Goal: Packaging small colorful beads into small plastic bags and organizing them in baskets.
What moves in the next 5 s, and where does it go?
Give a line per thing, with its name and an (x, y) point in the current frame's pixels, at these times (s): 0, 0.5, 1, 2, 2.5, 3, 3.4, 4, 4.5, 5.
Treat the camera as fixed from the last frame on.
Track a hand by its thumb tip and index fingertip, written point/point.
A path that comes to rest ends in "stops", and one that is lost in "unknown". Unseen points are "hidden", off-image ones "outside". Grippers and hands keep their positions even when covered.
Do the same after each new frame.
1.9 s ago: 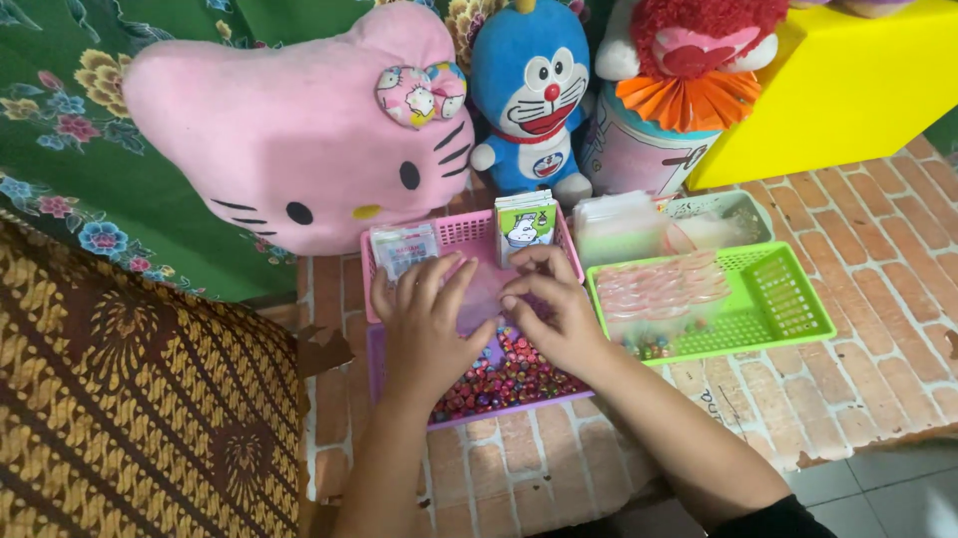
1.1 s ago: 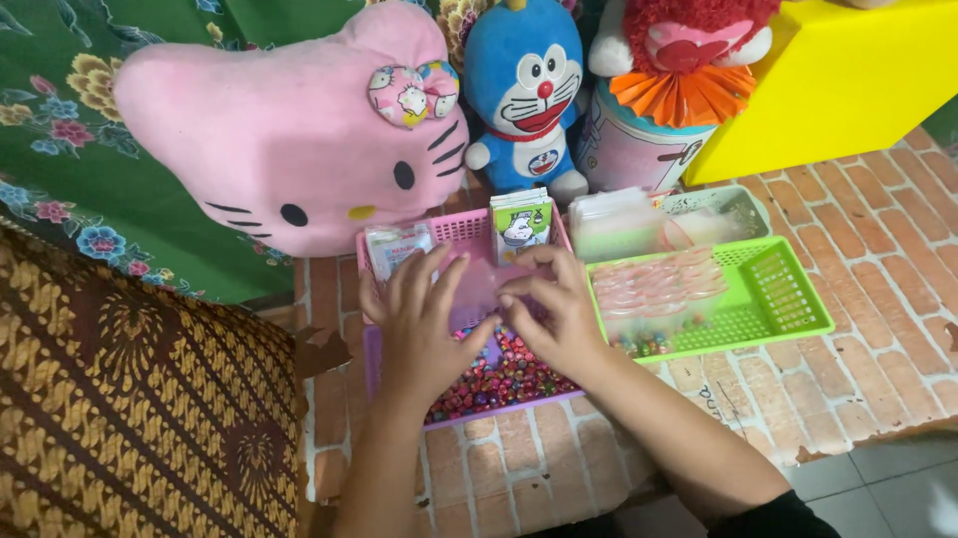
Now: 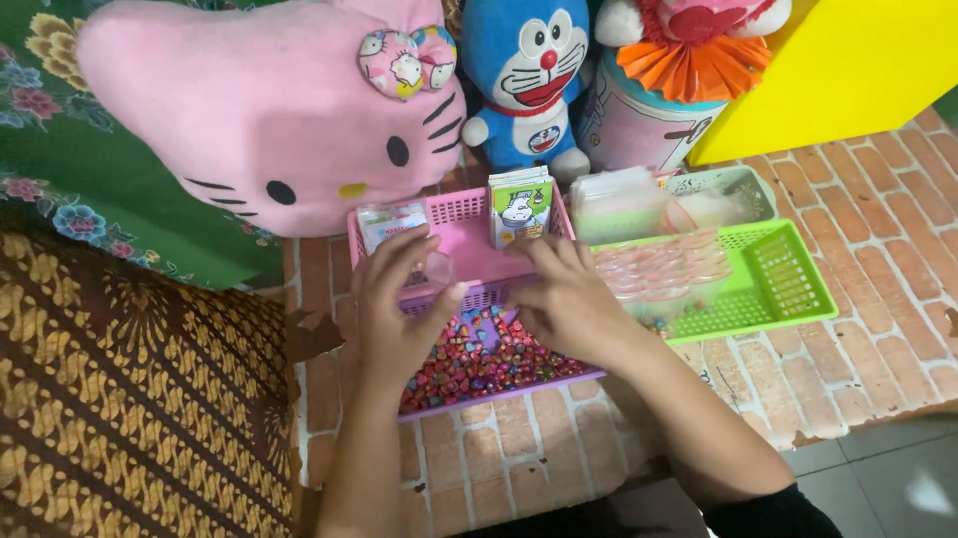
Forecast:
small clear zip bag: (436, 273) (440, 292) (445, 280) (456, 293) (458, 292) (465, 293) (476, 304) (460, 289) (457, 296) (456, 328)
left hand: (464, 286)/(440, 239) (436, 287)/(434, 239) (468, 299)/(454, 245) (479, 317)/(470, 260) (480, 314)/(473, 258) (486, 315)/(476, 260) (496, 330)/(482, 273) (482, 309)/(469, 261) (472, 304)/(464, 259) (451, 335)/(475, 278)
right hand: (523, 309)/(514, 309) (514, 336)/(511, 326) (502, 325)/(503, 305) (506, 317)/(498, 305) (504, 327)/(504, 317) (506, 334)/(505, 322) (504, 290)/(509, 281) (499, 316)/(489, 315) (499, 330)/(483, 323) (499, 330)/(499, 325)

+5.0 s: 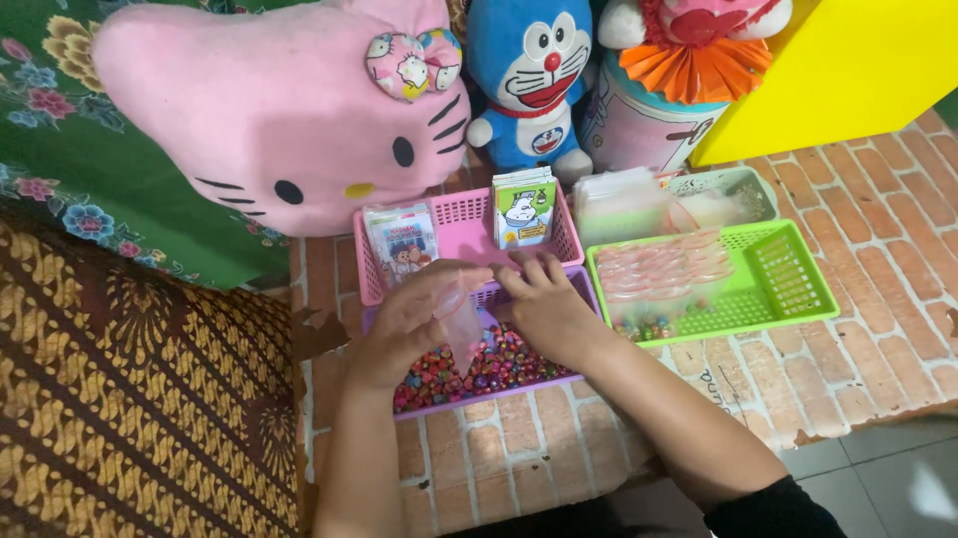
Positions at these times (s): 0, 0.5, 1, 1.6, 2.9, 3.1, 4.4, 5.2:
small clear zip bag: (458, 323) (464, 301) (488, 303) (465, 291) (491, 305) (490, 302) (492, 262) (484, 273)
small green bead: hidden (500, 280) hidden hidden hidden hidden (479, 296) (485, 296)
left hand: (453, 330)/(477, 272) (487, 339)/(481, 266) (507, 334)/(500, 275) (487, 324)/(480, 267) (510, 342)/(514, 293) (499, 326)/(489, 295) (485, 306)/(474, 296) (491, 310)/(468, 305)
right hand: (505, 321)/(505, 316) (507, 286)/(510, 278) (521, 287)/(498, 284) (510, 311)/(505, 305) (495, 319)/(489, 309) (508, 297)/(507, 291) (497, 302)/(501, 295) (493, 301)/(503, 291)

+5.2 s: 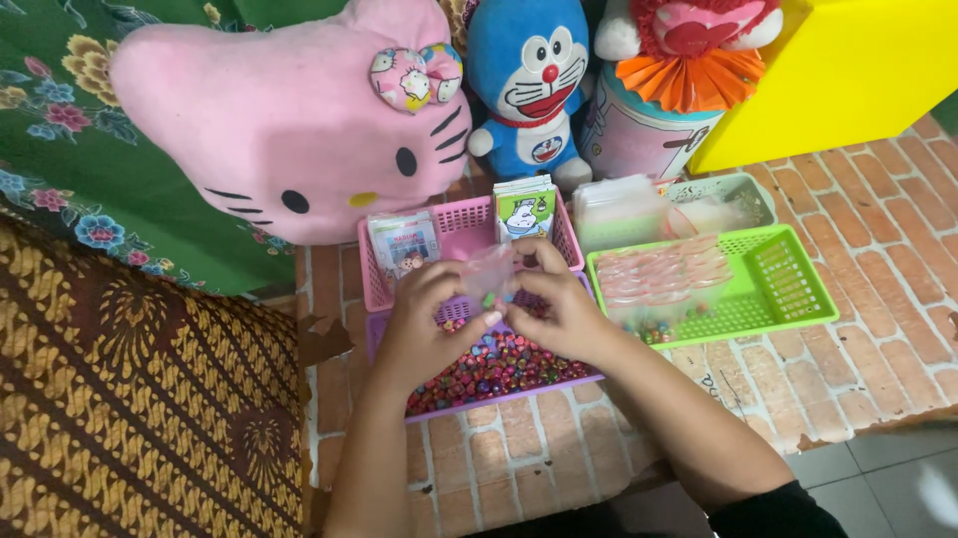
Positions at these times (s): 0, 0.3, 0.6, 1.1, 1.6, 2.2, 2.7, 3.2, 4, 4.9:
small clear zip bag: (488, 278) (479, 272) (482, 272) (475, 270) (479, 289) (454, 279) (457, 279) (482, 287) (494, 301) (500, 302)
left hand: (494, 313)/(472, 308) (486, 303)/(477, 300) (492, 310)/(485, 301) (482, 300)/(478, 302) (478, 302)/(483, 292) (466, 281)/(469, 274) (458, 280)/(463, 268) (472, 300)/(470, 300) (498, 315)/(495, 309) (496, 309)/(505, 294)
right hand: (496, 307)/(505, 297) (493, 311)/(503, 297) (496, 314)/(503, 301) (501, 297)/(499, 297) (497, 307)/(499, 303) (510, 327)/(501, 320) (506, 331)/(507, 328) (513, 295)/(515, 284) (504, 312)/(502, 303) (507, 309)/(511, 304)

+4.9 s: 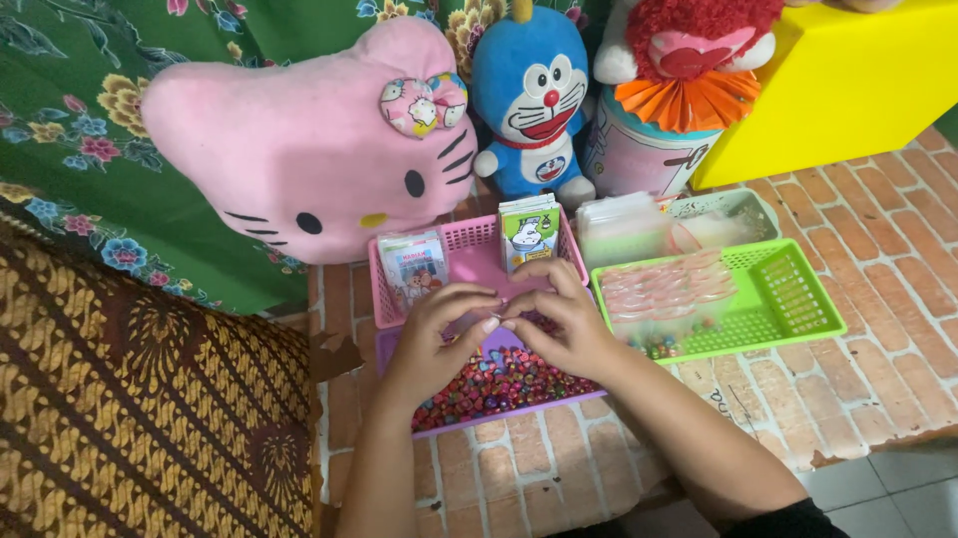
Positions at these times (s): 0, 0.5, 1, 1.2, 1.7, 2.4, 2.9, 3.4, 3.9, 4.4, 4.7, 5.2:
small clear zip bag: (498, 314) (497, 320) (492, 317) (494, 313) (498, 297) (496, 308) (495, 305) (497, 291) (490, 290) (484, 296) stops
left hand: (494, 320)/(503, 305) (494, 320)/(502, 318) (497, 337)/(492, 320) (496, 341)/(491, 324) (493, 332)/(491, 320) (493, 333)/(489, 332) (497, 332)/(489, 325) (496, 330)/(486, 319) (489, 319)/(482, 323) stops

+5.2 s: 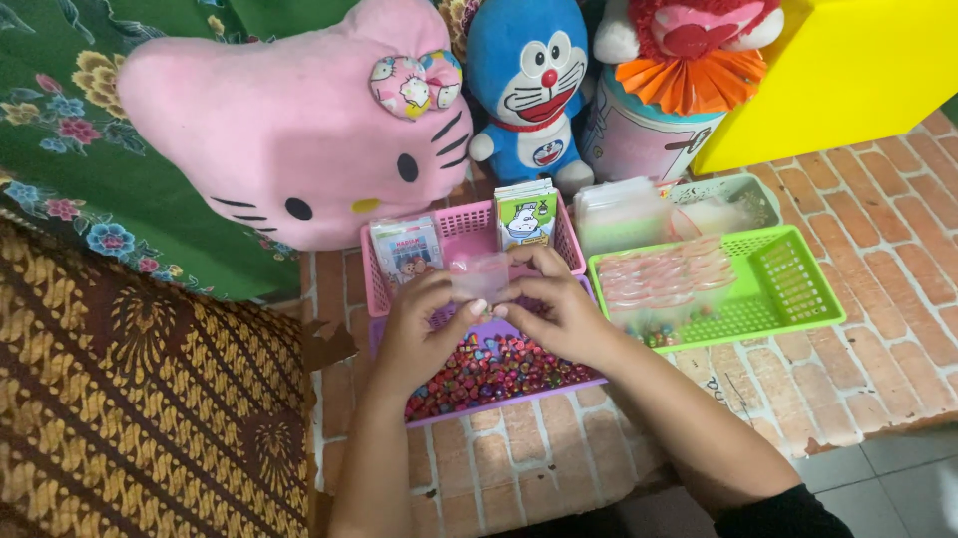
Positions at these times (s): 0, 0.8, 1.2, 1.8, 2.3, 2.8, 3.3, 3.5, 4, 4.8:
small clear zip bag: (481, 279) (488, 290) (490, 293) (480, 273) (483, 269) (485, 270) (485, 271) (487, 271) (483, 276) (479, 299)
right hand: (497, 308)/(499, 302) (504, 296)/(500, 292) (511, 291)/(506, 287) (497, 308)/(497, 299) (504, 295)/(499, 299) (506, 294)/(502, 294) (509, 292)/(503, 293) (510, 290)/(506, 290) (502, 301)/(499, 297) (497, 304)/(497, 299)

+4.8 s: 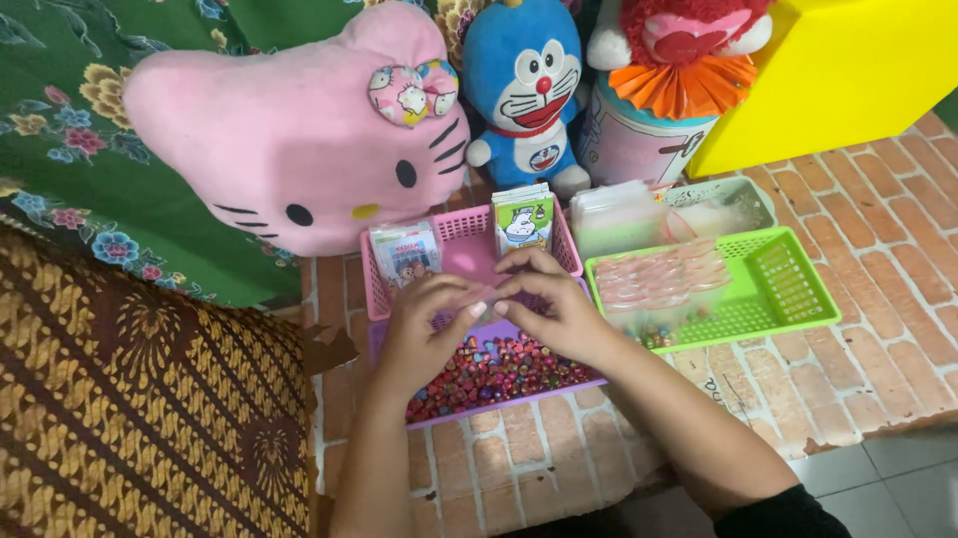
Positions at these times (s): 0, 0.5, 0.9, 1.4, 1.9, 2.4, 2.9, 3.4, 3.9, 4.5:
small clear zip bag: (479, 299) (478, 288) (486, 307) (490, 314) (489, 316) (490, 302) (496, 304) (502, 315) (658, 285) (728, 305)
left hand: (483, 305)/(483, 303) (492, 320)/(481, 313) (486, 311)/(487, 311) (484, 307)/(484, 310) (483, 308)/(483, 310) (489, 322)/(477, 321) (485, 331)/(483, 325) (485, 336)/(483, 328) (485, 332)/(486, 305) (489, 332)/(489, 304)
right hand: (497, 304)/(496, 299) (507, 294)/(500, 288) (502, 302)/(499, 297) (502, 302)/(499, 298) (501, 305)/(500, 300) (503, 303)/(502, 295) (507, 302)/(503, 289) (513, 308)/(513, 300) (678, 258)/(679, 251) (764, 311)/(754, 306)

